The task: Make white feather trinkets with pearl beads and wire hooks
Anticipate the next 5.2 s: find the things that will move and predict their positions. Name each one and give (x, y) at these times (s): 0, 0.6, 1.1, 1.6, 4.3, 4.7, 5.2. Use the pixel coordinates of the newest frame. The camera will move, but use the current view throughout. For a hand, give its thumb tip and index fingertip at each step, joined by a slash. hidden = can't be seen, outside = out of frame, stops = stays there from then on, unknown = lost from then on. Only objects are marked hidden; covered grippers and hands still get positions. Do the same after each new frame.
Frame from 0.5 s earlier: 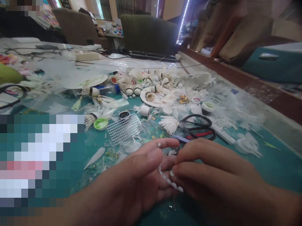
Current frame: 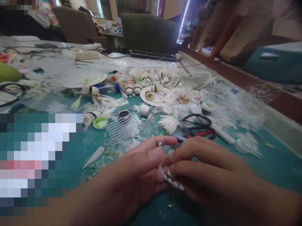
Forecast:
pearl-beaded wire hoop: (168, 178) (170, 174) (167, 167) (164, 164) hidden hidden hidden
left hand: (160, 150)/(177, 142) (162, 150)/(180, 143) (157, 145)/(178, 143) (164, 140)/(171, 139) unknown
right hand: (173, 177)/(168, 177) (175, 178)/(168, 175) (184, 164)/(171, 159) (183, 160)/(171, 154) (234, 98)/(235, 94) (247, 91)/(239, 84) (199, 123)/(187, 116)

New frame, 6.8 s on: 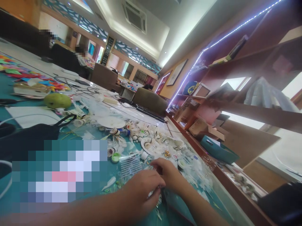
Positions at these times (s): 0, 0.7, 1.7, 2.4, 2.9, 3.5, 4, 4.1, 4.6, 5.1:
white feather fan section: hidden (154, 180) (162, 176) (162, 181) (161, 177) (166, 178) (167, 173) (166, 174) (163, 184) (162, 191)
left hand: (157, 191)/(165, 192) (156, 183)/(161, 178) (156, 190)/(161, 169) (163, 188)/(162, 175) (160, 177)/(159, 177) (161, 200)/(167, 192) (163, 204)/(169, 184) (163, 205)/(170, 184) (162, 190)/(169, 177) (162, 187)/(167, 184)
right hand: (150, 172)/(150, 167) (163, 182)/(158, 176) (170, 176)/(170, 176) (169, 179)/(170, 182) (171, 172)/(172, 172) (177, 172)/(175, 177) (170, 179)/(168, 183) (168, 181)/(167, 184) (170, 184)/(168, 171) (171, 181)/(168, 175)

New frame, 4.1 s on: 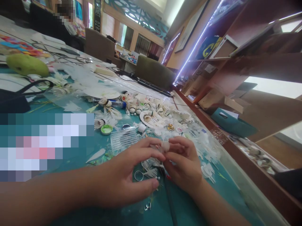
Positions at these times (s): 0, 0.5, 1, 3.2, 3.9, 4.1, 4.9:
white feather fan section: (164, 148) (159, 157) (158, 164) (137, 159) (138, 154) (137, 153) (140, 157)
left hand: (154, 182)/(166, 160) (154, 166)/(164, 152) (154, 162)/(163, 159) (143, 147)/(141, 144) (143, 151)/(148, 150) (144, 152)/(151, 151) (148, 156)/(154, 155)
right hand: (165, 155)/(161, 160) (167, 158)/(164, 145) (169, 155)/(164, 150) (191, 156)/(188, 150) (192, 142)/(192, 137) (184, 139)/(179, 133) (183, 134)/(183, 129)

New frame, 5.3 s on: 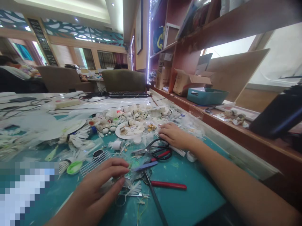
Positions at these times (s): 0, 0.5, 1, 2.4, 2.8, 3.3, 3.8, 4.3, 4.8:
white feather fan section: (109, 186) (113, 186) (114, 186) hidden hidden hidden hidden hidden (126, 174)
white feather fan section: hidden hidden hidden hidden hidden (164, 110) (171, 101) (132, 167) (135, 185)
small white feather piece: (157, 132) (157, 132) hidden (138, 156) (148, 140) hidden hidden hidden hidden
left hand: (120, 180)/(128, 174) (122, 180)/(129, 174) (123, 181)/(131, 175) (118, 194)/(130, 177) (114, 186)/(132, 183) (123, 193)/(135, 193) (115, 203)/(136, 201) (126, 204)/(131, 168) (129, 198)/(137, 170)
right hand: (159, 139)/(157, 134) (159, 143)/(157, 138) (160, 143)/(156, 138) (145, 153)/(144, 155) (159, 135)/(155, 130) (161, 116)/(162, 112) (167, 102)/(169, 100) (137, 166)/(137, 158) (144, 176)/(137, 163)

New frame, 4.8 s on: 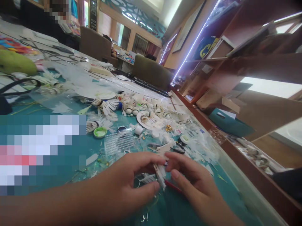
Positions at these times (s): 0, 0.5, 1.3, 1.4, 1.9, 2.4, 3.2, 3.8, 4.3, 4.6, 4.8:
white feather fan section: (163, 149) (163, 149) (163, 149) (163, 149) (163, 149) (164, 181) (162, 183) (163, 185) (163, 187) (164, 186) (163, 184)
white feather fan section: (160, 175) (163, 181) (161, 185) (162, 184) (158, 188) (157, 218) (150, 199) (149, 203) (150, 215) (150, 213) (150, 211)
left hand: (156, 185)/(164, 162) (159, 184)/(167, 193) (160, 184)/(161, 192) (160, 183)/(164, 187) (151, 184)/(164, 176) (151, 210)/(155, 209) (151, 202)/(163, 185) (152, 209)/(163, 189) (147, 214)/(161, 199) (155, 215)/(162, 204) (156, 210)/(160, 203)
right hand: (171, 171)/(165, 155) (170, 179)/(168, 186) (168, 180)/(167, 172) (169, 179)/(168, 171) (173, 186)/(169, 176) (165, 170)/(166, 164) (167, 171)/(164, 167) (170, 165)/(166, 162) (165, 174)/(160, 165) (167, 171)/(163, 164) (167, 172)/(163, 161)

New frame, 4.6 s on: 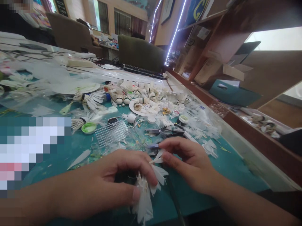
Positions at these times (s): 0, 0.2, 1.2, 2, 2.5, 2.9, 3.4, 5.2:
white feather fan section: (159, 169) (158, 168) (155, 156) (142, 143) hidden hidden hidden hidden
white feather fan section: (143, 200) (143, 197) (144, 179) (121, 162) (128, 173) (130, 176) (131, 174) (140, 184)
black scissors: (167, 131) (167, 131) (167, 131) (167, 133) (195, 131) (191, 143) (191, 138) (166, 149)
left hand: (147, 201)/(157, 188) (148, 196)/(155, 187) (145, 175)/(155, 167) (138, 142)/(139, 152) (148, 183)/(139, 183) (151, 188)/(138, 187) (150, 182)/(143, 180) (153, 204)/(156, 189)
right hand: (161, 155)/(157, 149) (161, 156)/(156, 146) (172, 177)/(175, 163) (176, 139)/(164, 128) (201, 127)/(174, 120) (199, 122)/(166, 141) (176, 143)/(174, 133) unknown

